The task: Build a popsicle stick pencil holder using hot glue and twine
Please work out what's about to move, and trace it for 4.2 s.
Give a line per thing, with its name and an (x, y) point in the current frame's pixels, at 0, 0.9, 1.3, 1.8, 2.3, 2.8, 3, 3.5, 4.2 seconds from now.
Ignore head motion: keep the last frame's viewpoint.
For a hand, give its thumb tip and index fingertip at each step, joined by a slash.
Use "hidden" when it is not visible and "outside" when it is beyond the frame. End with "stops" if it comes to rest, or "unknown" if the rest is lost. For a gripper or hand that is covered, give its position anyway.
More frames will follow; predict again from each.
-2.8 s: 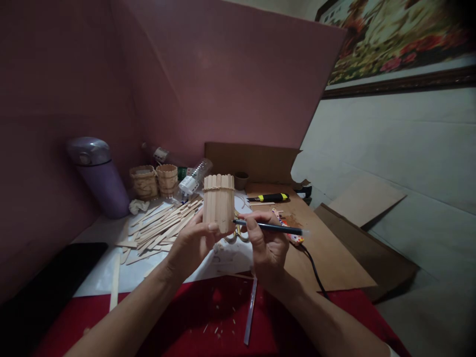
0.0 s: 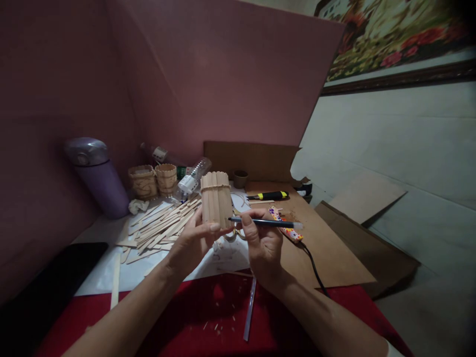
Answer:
left hand: (222, 225)/(225, 203) (220, 224)/(223, 196) (220, 223)/(227, 202) (229, 223)/(228, 204) (230, 224)/(227, 203) (232, 224)/(227, 205) (233, 224)/(228, 205) (232, 225)/(227, 204) (228, 223)/(227, 202)

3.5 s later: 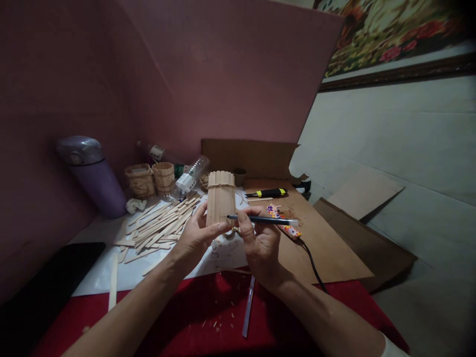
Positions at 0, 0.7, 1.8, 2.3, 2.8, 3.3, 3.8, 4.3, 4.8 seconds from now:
left hand: (230, 223)/(225, 202) (226, 221)/(225, 200) (229, 225)/(232, 209) stops
right hand: (241, 215)/(237, 218) (244, 212)/(242, 217) (244, 212)/(240, 217) (240, 216)/(237, 219) (250, 210)/(246, 217) (242, 216)/(239, 220) (238, 218)/(235, 222) (247, 213)/(243, 217) (242, 216)/(238, 220)

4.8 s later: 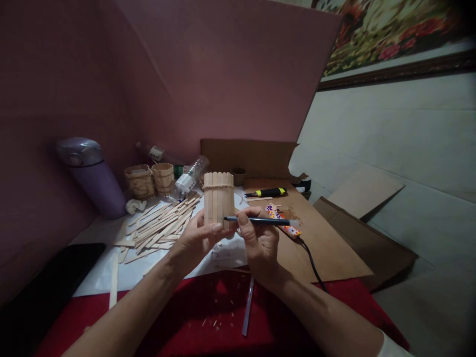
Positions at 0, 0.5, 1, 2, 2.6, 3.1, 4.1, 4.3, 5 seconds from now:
left hand: (223, 225)/(229, 209) (223, 224)/(228, 209) (220, 224)/(228, 208) (218, 218)/(224, 198) (226, 224)/(230, 208) stops
right hand: (241, 216)/(237, 220) (241, 214)/(239, 220) (244, 213)/(240, 219) (251, 209)/(246, 212) (241, 215)/(238, 220) (248, 212)/(244, 217) (250, 207)/(244, 214) (244, 211)/(241, 216) (243, 211)/(241, 215)

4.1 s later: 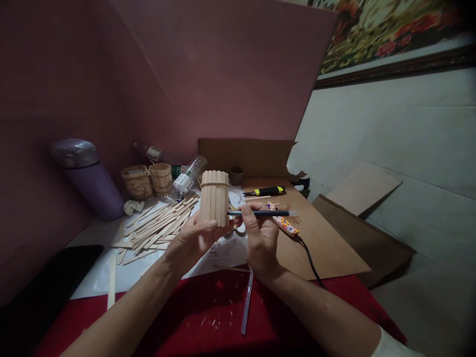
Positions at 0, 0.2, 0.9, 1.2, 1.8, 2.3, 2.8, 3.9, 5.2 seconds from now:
popsicle stick pencil holder: (214, 198) (216, 199) (217, 199) (216, 199) (221, 199) (219, 200) (220, 201) (219, 199) (175, 188)
dark blue pen: (260, 212) (260, 216) (259, 215) (263, 214) (262, 215) (262, 213) (258, 218) (261, 215) (253, 202)
left hand: (219, 221)/(226, 208) (220, 223)/(228, 208) (222, 223)/(227, 208) (218, 223)/(226, 205) (213, 213)/(229, 205) (221, 223)/(227, 203) (223, 225)/(228, 207) (215, 222)/(225, 198) (187, 201)/(197, 193)
right hand: (246, 206)/(241, 213) (241, 210)/(239, 215) (240, 210)/(238, 214) (247, 208)/(243, 215) (246, 210)/(241, 215) (247, 206)/(241, 213) (239, 213)/(235, 216) (243, 210)/(240, 214) (245, 195)/(238, 207)

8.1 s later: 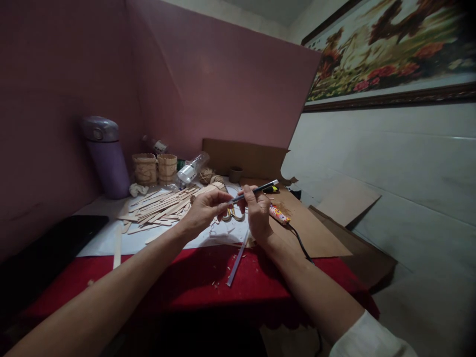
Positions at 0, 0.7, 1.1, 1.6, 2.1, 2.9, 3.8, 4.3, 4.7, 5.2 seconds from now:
popsicle stick pencil holder: (212, 190) (212, 190) (212, 190) (212, 190) (220, 194) (220, 187) (240, 199) (213, 187) (186, 178) (172, 172)
dark blue pen: (255, 191) (248, 194) (193, 162) (174, 181) (154, 199) stops
left hand: (237, 205)/(234, 202) (236, 203)/(225, 204) (174, 175)/(179, 169) (192, 180)/(184, 177) (219, 210)/(203, 181) (216, 200)/(208, 188) (231, 193)/(239, 194) (210, 181)/(210, 178) (189, 173)/(190, 171) (183, 175)/(183, 172)
right hand: (246, 185)/(241, 198) (235, 191)/(233, 201) (264, 176)/(253, 185) (279, 174)/(266, 182) (288, 173)/(275, 178) (268, 172)/(258, 185) (247, 179)/(238, 177) (253, 185)/(252, 191) (234, 198)/(230, 201) (212, 202)/(207, 204)

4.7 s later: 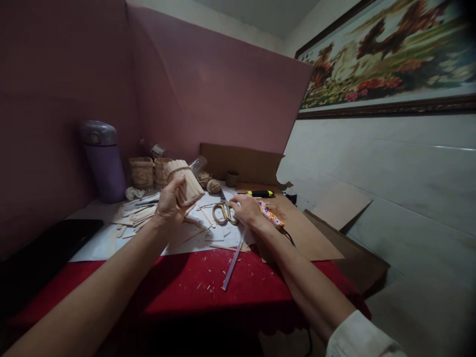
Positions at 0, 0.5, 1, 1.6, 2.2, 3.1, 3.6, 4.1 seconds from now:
popsicle stick pencil holder: (184, 182) (172, 177) (193, 171) (200, 158) (179, 147) (187, 146) (190, 141) (183, 123)
floral hot glue gun with glue stick: (271, 215) (271, 215) (271, 215) (271, 215) (271, 215) (265, 200) (265, 181) (239, 185)
jute twine strand: hidden (207, 199) (224, 186) (225, 186) (221, 149) hidden hidden hidden
left hand: (187, 176)/(187, 174) (181, 178)/(181, 175) (199, 183)/(205, 179) (201, 185)/(207, 180) (178, 177)/(177, 174) (189, 181)/(187, 180) (198, 182)/(204, 182) (203, 185)/(209, 176)
right hand: (231, 202)/(227, 205) (209, 206)/(204, 207) (227, 188)/(228, 192) (227, 188)/(226, 195) (223, 150)/(223, 153) (264, 206)/(264, 210) (264, 206)/(264, 211) (238, 205)/(247, 231)

